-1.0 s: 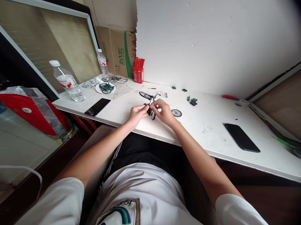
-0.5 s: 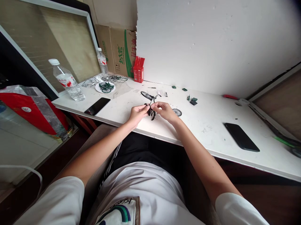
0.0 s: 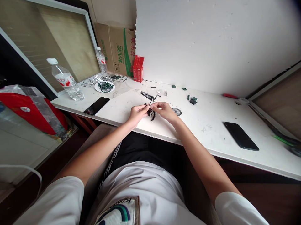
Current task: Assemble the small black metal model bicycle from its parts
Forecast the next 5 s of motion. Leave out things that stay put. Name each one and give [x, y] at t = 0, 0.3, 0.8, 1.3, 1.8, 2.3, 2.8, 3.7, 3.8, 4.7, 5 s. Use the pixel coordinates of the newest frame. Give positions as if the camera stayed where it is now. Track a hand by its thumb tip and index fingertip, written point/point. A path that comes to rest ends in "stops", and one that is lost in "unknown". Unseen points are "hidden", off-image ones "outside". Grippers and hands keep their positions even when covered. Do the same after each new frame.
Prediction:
small black model bicycle: [151, 104] [151, 104] [151, 104] [152, 105] [152, 105] [152, 106] [148, 103] [144, 99] stops
small black screwdriver: hidden hidden hidden hidden hidden hidden [167, 114] [156, 100] [154, 102] stops
left hand: [152, 106]/[150, 105] [151, 105]/[151, 105] [151, 105]/[150, 106] [152, 106]/[151, 106] [152, 106]/[151, 106] [152, 106]/[151, 107] [147, 102]/[146, 103] [145, 101]/[144, 100] stops
right hand: [150, 106]/[150, 108] [149, 105]/[150, 107] [150, 104]/[151, 108] [149, 106]/[150, 108] [150, 105]/[152, 109] [150, 106]/[152, 109] [164, 105]/[166, 108] [158, 100]/[155, 100] [155, 103]/[152, 102] [152, 104]/[150, 104] [152, 104]/[153, 109]

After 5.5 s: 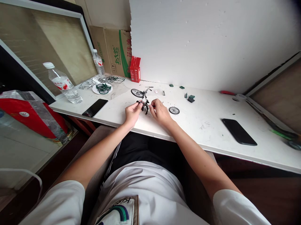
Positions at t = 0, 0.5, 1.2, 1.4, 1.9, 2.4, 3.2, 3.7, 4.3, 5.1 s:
right hand: [149, 106]/[150, 106] [149, 105]/[151, 106] [148, 106]/[150, 106] [147, 107]/[150, 108] [148, 107]/[151, 109] [148, 104]/[152, 109] [145, 108]/[145, 104] [145, 108]/[146, 107] [145, 108]/[145, 106] [143, 109]/[145, 109]

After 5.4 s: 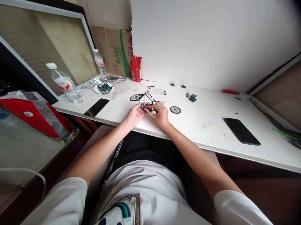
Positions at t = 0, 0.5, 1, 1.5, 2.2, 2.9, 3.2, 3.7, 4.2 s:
right hand: [145, 109]/[146, 108] [145, 109]/[146, 107] [143, 110]/[146, 106] [154, 103]/[150, 102] [153, 103]/[150, 103] [153, 103]/[152, 104] stops

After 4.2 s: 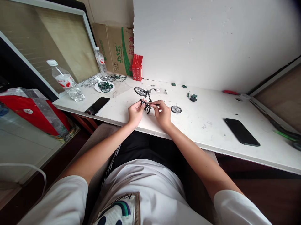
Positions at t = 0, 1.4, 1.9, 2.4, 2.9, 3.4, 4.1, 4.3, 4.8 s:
small black model bicycle: [146, 99] [140, 96] [140, 96] [143, 96] [145, 97] [146, 98] [146, 100] [145, 100] [144, 100]
small black screwdriver: [155, 104] [159, 98] [165, 106] hidden hidden hidden hidden [163, 110] [163, 110]
left hand: [147, 103]/[145, 99] [140, 96]/[139, 97] [141, 99]/[137, 95] [144, 100]/[140, 95] [147, 101]/[144, 97] [147, 100]/[144, 97] [146, 105]/[144, 97] [145, 105]/[142, 98] [144, 105]/[140, 98]
right hand: [152, 104]/[151, 105] [158, 96]/[156, 96] [161, 106]/[160, 106] [152, 101]/[151, 99] [150, 105]/[149, 105] [151, 107]/[149, 108] [147, 109]/[147, 107] [166, 96]/[164, 98] [176, 114]/[176, 108]

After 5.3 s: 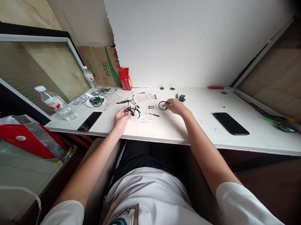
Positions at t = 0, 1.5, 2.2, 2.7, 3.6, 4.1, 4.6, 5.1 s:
small black model bicycle: [131, 107] [128, 106] [120, 106] [118, 106] [112, 104] [115, 107] stops
loose black spoked model wheel: [163, 106] [135, 113] [152, 106] [166, 111] [168, 97] [164, 114] stops
left hand: [132, 112]/[127, 106] [131, 111]/[126, 108] [124, 107]/[118, 106] [122, 108]/[116, 107] [116, 105]/[110, 105] [119, 108]/[113, 107] stops
right hand: [166, 104]/[167, 108] [137, 115]/[140, 113] [154, 104]/[155, 98] [168, 110]/[167, 108] [168, 95]/[172, 93] [167, 109]/[166, 108] [134, 114]/[132, 113] [129, 115]/[131, 116]

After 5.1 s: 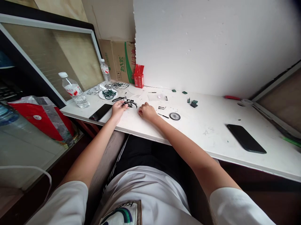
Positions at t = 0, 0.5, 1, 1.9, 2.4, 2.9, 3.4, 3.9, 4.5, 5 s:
right hand: [139, 112]/[139, 113] [172, 110]/[174, 111] [175, 115]/[175, 115] [177, 116]/[174, 116] [176, 117]/[174, 118] [177, 117]/[174, 119] [175, 115]/[174, 116] [176, 117]/[173, 117] [179, 117]/[173, 118] [177, 121]/[174, 118]

